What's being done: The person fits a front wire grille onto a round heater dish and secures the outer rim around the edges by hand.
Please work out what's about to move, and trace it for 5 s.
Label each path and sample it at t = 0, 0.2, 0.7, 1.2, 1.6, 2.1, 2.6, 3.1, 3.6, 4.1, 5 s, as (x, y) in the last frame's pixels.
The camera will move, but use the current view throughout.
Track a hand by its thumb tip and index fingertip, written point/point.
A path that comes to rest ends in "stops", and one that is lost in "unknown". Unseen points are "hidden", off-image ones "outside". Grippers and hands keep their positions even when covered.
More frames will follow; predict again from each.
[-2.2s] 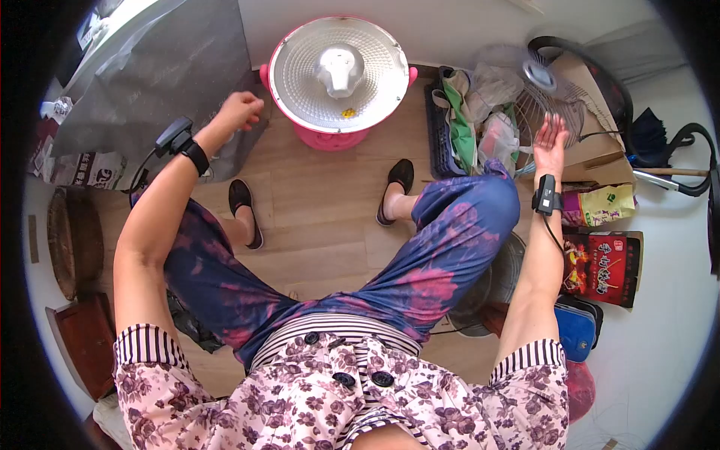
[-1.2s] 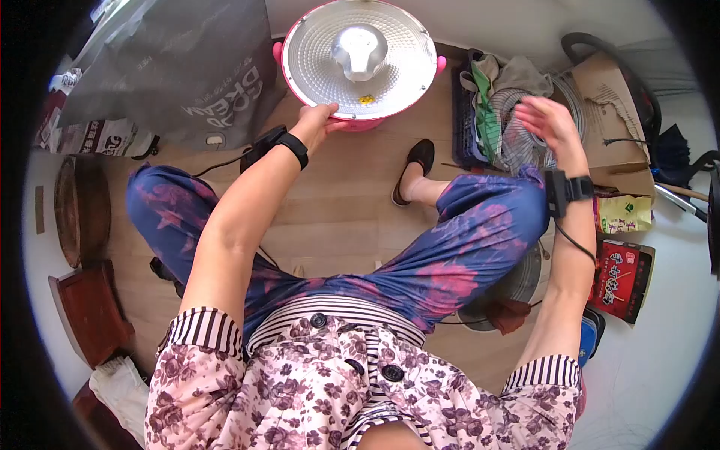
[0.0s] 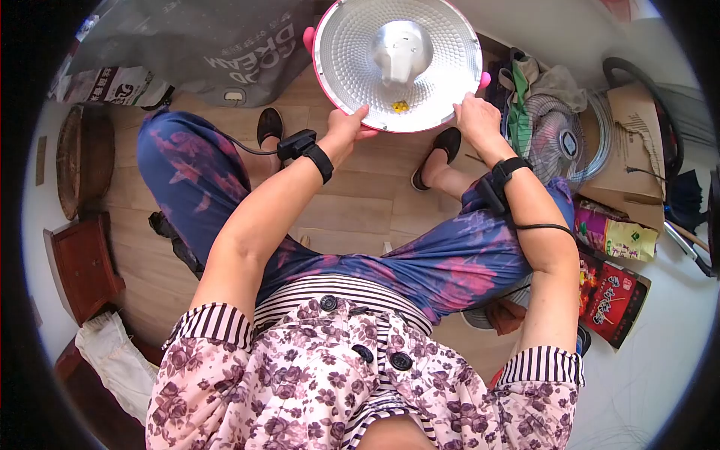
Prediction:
left hand: (367, 106)/(368, 108) (370, 109)/(371, 110) (374, 109)/(376, 113) (376, 112)/(378, 115) (379, 112)/(381, 114) (379, 111)/(381, 113) (379, 111)/(383, 113) (381, 110)/(384, 113) (383, 107)/(386, 111) (378, 107)/(379, 113) (375, 108)/(381, 113)
right hand: (457, 107)/(468, 107) (463, 107)/(468, 106) (470, 110)/(471, 108) (430, 125)/(420, 108) (417, 134)/(413, 103) (419, 135)/(416, 103) (422, 137)/(423, 101) (422, 136)/(424, 102) (424, 135)/(425, 99) (418, 132)/(414, 97) (418, 132)/(420, 96)

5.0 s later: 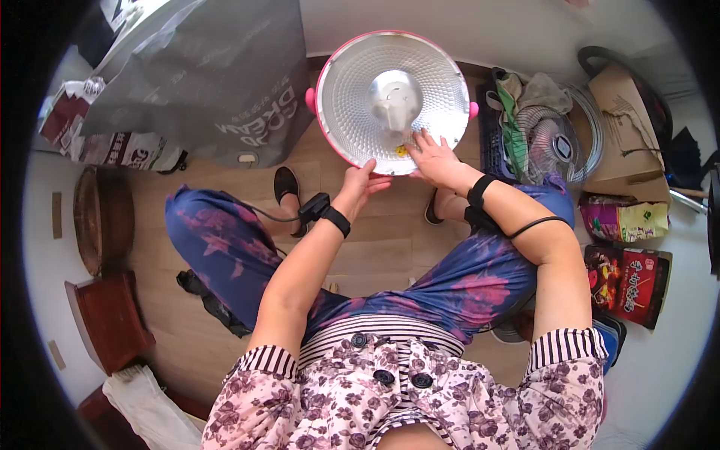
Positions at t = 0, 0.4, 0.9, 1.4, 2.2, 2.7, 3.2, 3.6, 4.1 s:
right hand: (414, 174)/(410, 142) (413, 176)/(411, 143) (426, 136)/(433, 130) (481, 119)/(484, 128) (473, 99)/(465, 114) (468, 99)/(467, 99) (460, 100)/(463, 102) (464, 98)/(461, 103) (468, 104)/(463, 99)

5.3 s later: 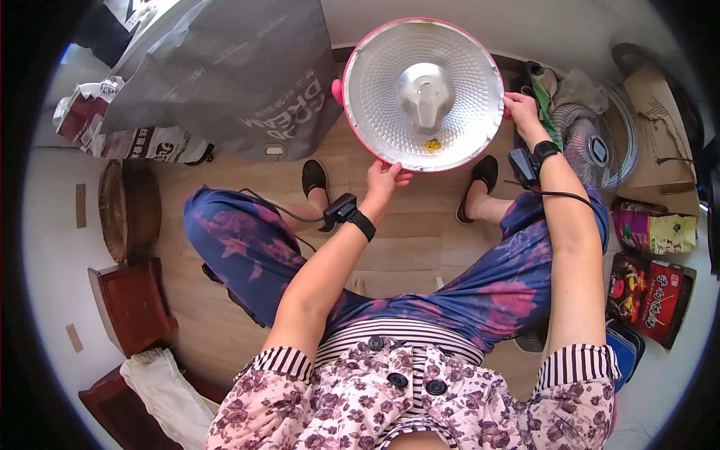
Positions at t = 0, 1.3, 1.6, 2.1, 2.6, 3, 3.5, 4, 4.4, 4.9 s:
round wire grille: (586, 146) (586, 146) (586, 146) (591, 152) (589, 152) (609, 144) (634, 59) outside (340, 55) (337, 151)
left hand: (398, 162)/(398, 162) (346, 107)/(347, 112) (337, 105)/(342, 111) (325, 83)/(324, 93) (343, 63)/(347, 76) (379, 83)/(381, 97) (387, 76)/(392, 89) (283, 10)/(313, 9) (206, 60)/(212, 77) (242, 105)/(243, 131)
right hand: (501, 95)/(498, 94) (613, 149)/(617, 154) (587, 164)/(614, 156) (587, 167)/(617, 174) (614, 192)/(601, 198) (642, 192)/(632, 196) (689, 153)/(682, 165) (563, 51)/(548, 71) (479, 16)/(473, 23) (439, 16)/(445, 19)

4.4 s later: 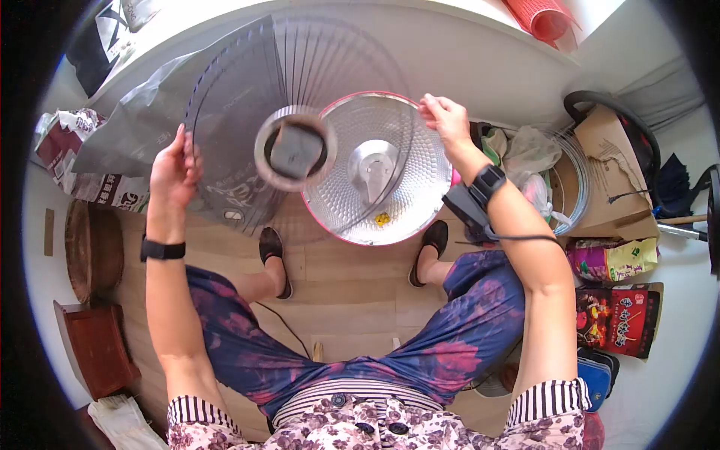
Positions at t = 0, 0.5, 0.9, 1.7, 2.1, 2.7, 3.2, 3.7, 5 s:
round wire grille: (298, 133) (293, 214) (298, 211) (300, 202) (300, 200) (303, 215) (334, 280) (344, 279) (350, 274)
left hand: (181, 126)/(185, 147) (210, 176)/(210, 203) (217, 177)/(218, 200) (220, 175)/(221, 199) (221, 176)/(221, 200) (234, 189)/(231, 213) (309, 233)/(301, 248) (318, 235)/(316, 247) (397, 102)/(388, 90)
right hand: (426, 94)/(421, 99) (392, 90)/(397, 92) (391, 98)/(397, 100) (390, 93)/(391, 90) (391, 100)/(397, 100) (402, 94)/(406, 97) (444, 86)/(447, 95) (494, 177)/(491, 185) (457, 245)/(463, 244)

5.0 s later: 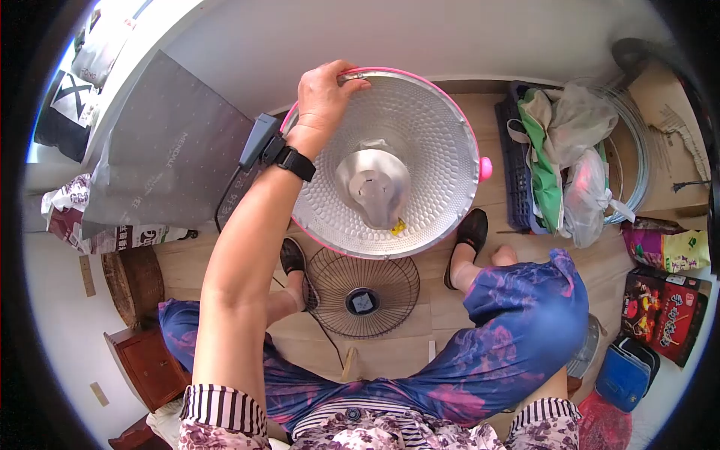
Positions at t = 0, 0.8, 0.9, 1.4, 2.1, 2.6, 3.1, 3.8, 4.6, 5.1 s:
left hand: (368, 85)/(353, 69) (342, 84)/(334, 71) (348, 82)/(339, 70) (341, 76)/(337, 73) (343, 75)/(338, 73) (352, 75)/(340, 72) (354, 75)/(356, 69) (321, 61)/(324, 54) (287, 138)/(286, 136) (273, 163)/(268, 158)
right hand: (492, 241)/(500, 238) (502, 125)/(492, 125) (479, 82)/(471, 81) (378, 77)/(386, 72) (370, 76)/(392, 72) (375, 78)/(390, 72) (376, 77)/(389, 72) (378, 78)/(389, 69) (343, 294)/(342, 285) (373, 296)/(359, 285)

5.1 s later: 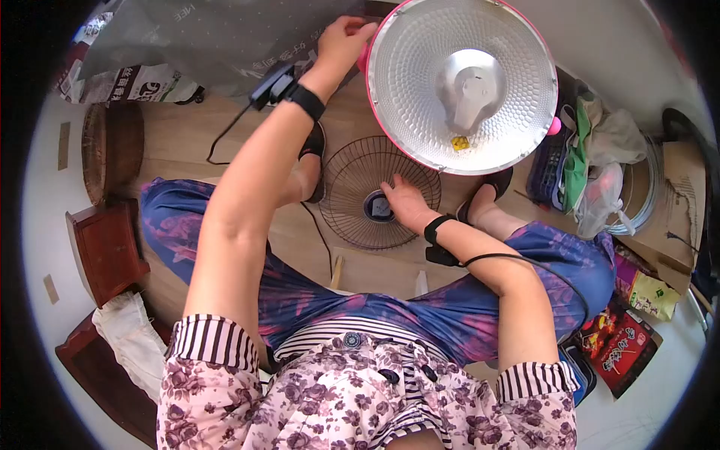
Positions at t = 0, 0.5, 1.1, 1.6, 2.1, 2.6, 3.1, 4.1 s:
round wire grille: (380, 195) (382, 196) (384, 206) (380, 203) (401, 185) (456, 106) (477, 84) (470, 80)
left hand: (374, 27)/(361, 22) (351, 169)/(335, 157) (351, 188)/(331, 165) (325, 195)/(315, 166) (322, 154)/(308, 123) (356, 39)/(345, 16) (390, 39)/(373, 14) outside
right hand: (397, 202)/(387, 186) (445, 177)/(459, 172) (431, 185)/(439, 190) (439, 204)/(442, 212) (503, 155)/(498, 187) (573, 101)/(556, 131) (580, 97)/(558, 114) (556, 107)/(538, 117)

